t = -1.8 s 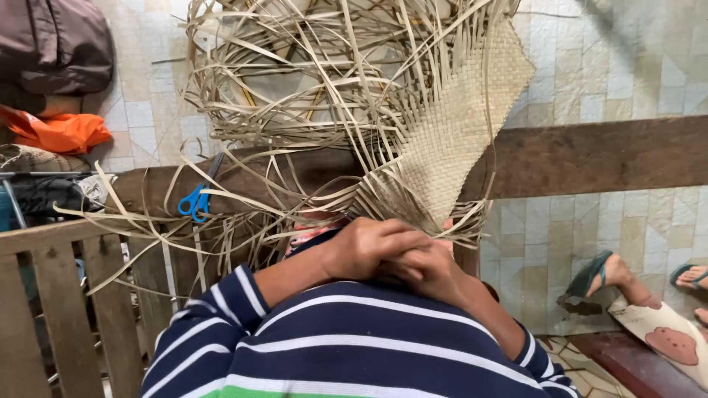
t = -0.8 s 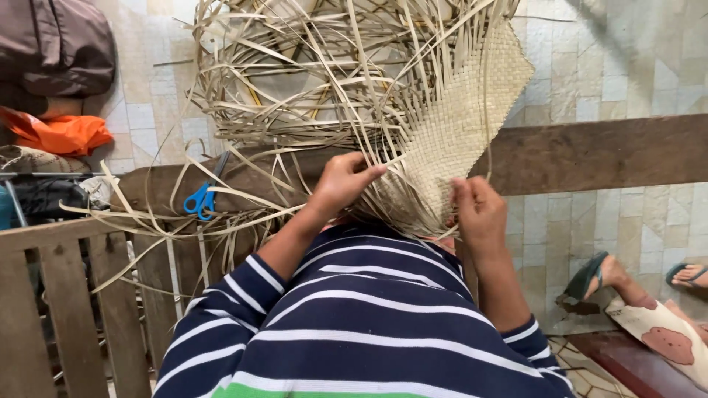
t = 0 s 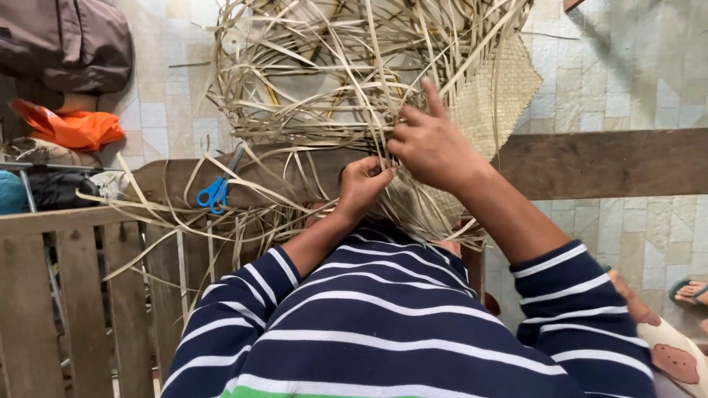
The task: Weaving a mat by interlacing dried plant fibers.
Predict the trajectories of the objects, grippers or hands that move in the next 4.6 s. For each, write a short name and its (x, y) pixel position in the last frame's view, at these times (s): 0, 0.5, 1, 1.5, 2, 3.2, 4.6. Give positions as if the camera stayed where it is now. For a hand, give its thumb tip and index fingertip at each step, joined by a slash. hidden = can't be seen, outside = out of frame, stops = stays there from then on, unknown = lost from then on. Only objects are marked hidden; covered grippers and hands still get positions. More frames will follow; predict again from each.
partly woven straw mat with loose strands: (465, 127) (466, 135) (464, 144) (469, 136) stops
left hand: (392, 173)/(390, 172) (395, 175)/(386, 181) (397, 178)/(393, 180) (397, 185)/(394, 180) (401, 177)/(399, 175) (414, 179)/(410, 176) (415, 178)/(416, 174)
right hand: (401, 140)/(395, 144) (393, 164)/(398, 165) unknown

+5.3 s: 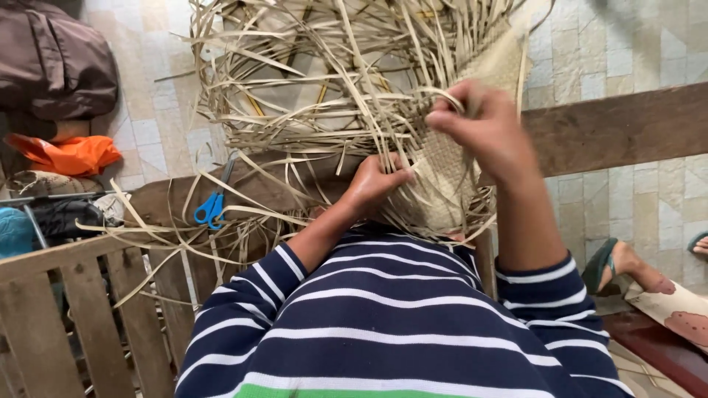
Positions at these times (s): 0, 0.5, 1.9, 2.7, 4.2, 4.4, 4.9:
partly woven straw mat with loose strands: (456, 127) (462, 126) (463, 121) (449, 130) (458, 133) (455, 130) (481, 157)
left hand: (410, 177)/(404, 180) (408, 174)/(405, 174) (414, 171)/(409, 163) (406, 157)/(404, 159) (316, 120)/(334, 138) (356, 159)/(369, 171) (283, 110)/(325, 107)
right hand: (429, 125)/(437, 119) (423, 188)/(427, 190) (410, 160)/(425, 163) (485, 181)/(484, 152) (500, 223)/(506, 206) (493, 168)/(498, 160) (501, 202)/(527, 179)

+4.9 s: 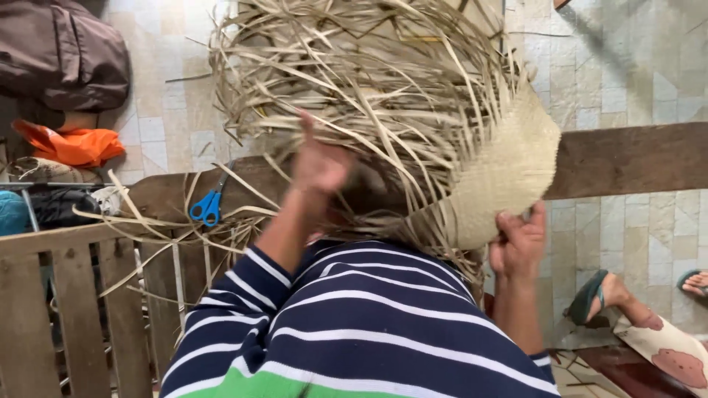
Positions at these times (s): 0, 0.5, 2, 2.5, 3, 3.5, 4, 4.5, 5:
partly woven straw mat with loose strands: (487, 171) (491, 155) (485, 156) (486, 155) (495, 151) (501, 154) (501, 149) (501, 147) (494, 148)
left hand: (301, 109)/(340, 111) (307, 45)/(306, 51) (261, 225)/(262, 214) (405, 178)/(394, 175) (417, 176)/(425, 172) (377, 145)/(384, 142) (380, 59)/(374, 64) (404, 179)/(394, 162) (419, 181)/(409, 191)
right hand: (503, 218)/(529, 197) (488, 205)/(518, 192) (433, 195)/(427, 187) (422, 193)/(415, 185) (415, 189)/(417, 192) (414, 193)/(414, 194) (414, 192)/(413, 190) (449, 164)/(450, 157) (425, 178)/(424, 172)

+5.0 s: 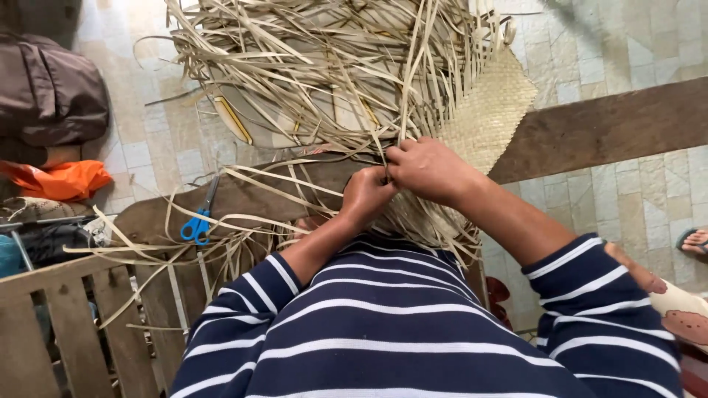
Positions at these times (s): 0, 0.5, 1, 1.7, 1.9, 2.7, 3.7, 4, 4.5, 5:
partly woven straw mat with loose strands: (465, 138) (447, 150) (446, 133) (454, 134) (449, 131) (457, 137) (452, 135) (456, 138) (447, 143) (457, 132)
left hand: (396, 181)/(388, 192) (398, 184)/(396, 185) (398, 178)/(401, 172) (402, 179)/(401, 178) (401, 177)/(400, 176) (409, 183)/(404, 185) (410, 179)/(410, 171) (413, 183)/(413, 180) (407, 177)/(407, 177) (405, 174)/(370, 187)

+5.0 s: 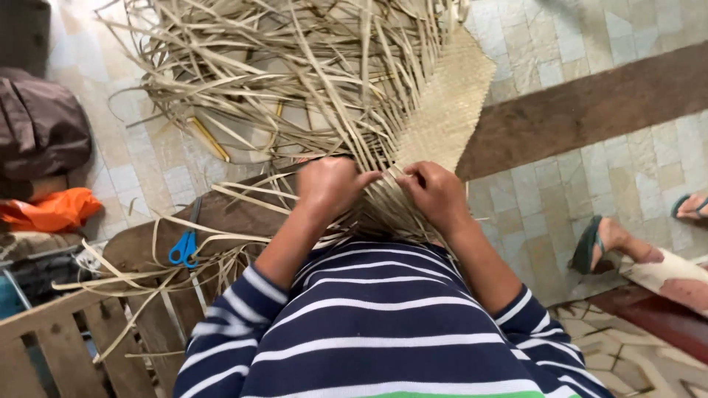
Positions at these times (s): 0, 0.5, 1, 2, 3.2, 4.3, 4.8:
left hand: (381, 172)/(349, 188) (416, 164)/(407, 165) (414, 173)/(412, 170) (355, 196)/(356, 188) (374, 191)/(367, 190) (262, 135)/(245, 92) (417, 122)/(412, 110)
right hand: (402, 178)/(408, 171) (422, 162)/(429, 165) (597, 240)/(604, 238) (385, 192)/(379, 182) (392, 162)/(390, 163) (384, 173)/(382, 171) (382, 180)/(380, 176)

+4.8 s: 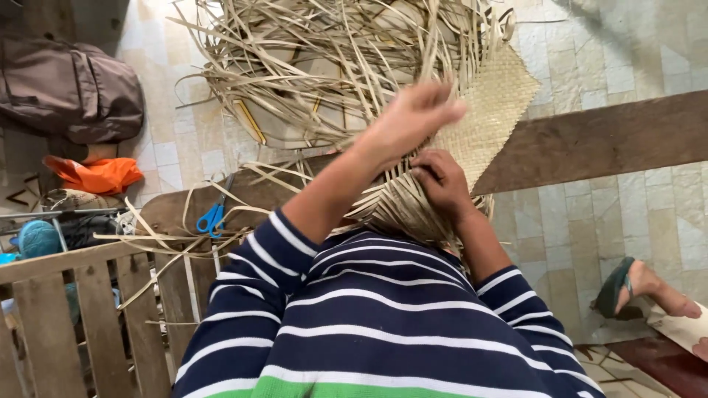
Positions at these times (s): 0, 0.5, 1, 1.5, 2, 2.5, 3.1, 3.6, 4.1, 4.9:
partly woven straw mat with loose strands: (467, 133) (473, 129) (463, 132) (463, 132) (462, 129) (464, 130) (451, 129) (448, 130) (448, 125) (458, 119)
left hand: (460, 112)/(456, 103) (272, 51)/(238, 54) (408, 169)/(405, 167) (208, 97)/(209, 106) (411, 154)/(409, 159) (340, 113)/(339, 118) (341, 152)/(349, 151) (226, 193)/(229, 196) (54, 249)/(53, 249) (369, 182)/(363, 182)
right hand: (413, 175)/(411, 170) (412, 170)/(410, 168) (412, 170)/(410, 166) (410, 171)/(410, 172) (416, 167)/(418, 169) (414, 168)/(416, 170) (410, 170)/(409, 168) (405, 173)/(406, 174) (415, 172)/(411, 158) (405, 167)/(406, 149)

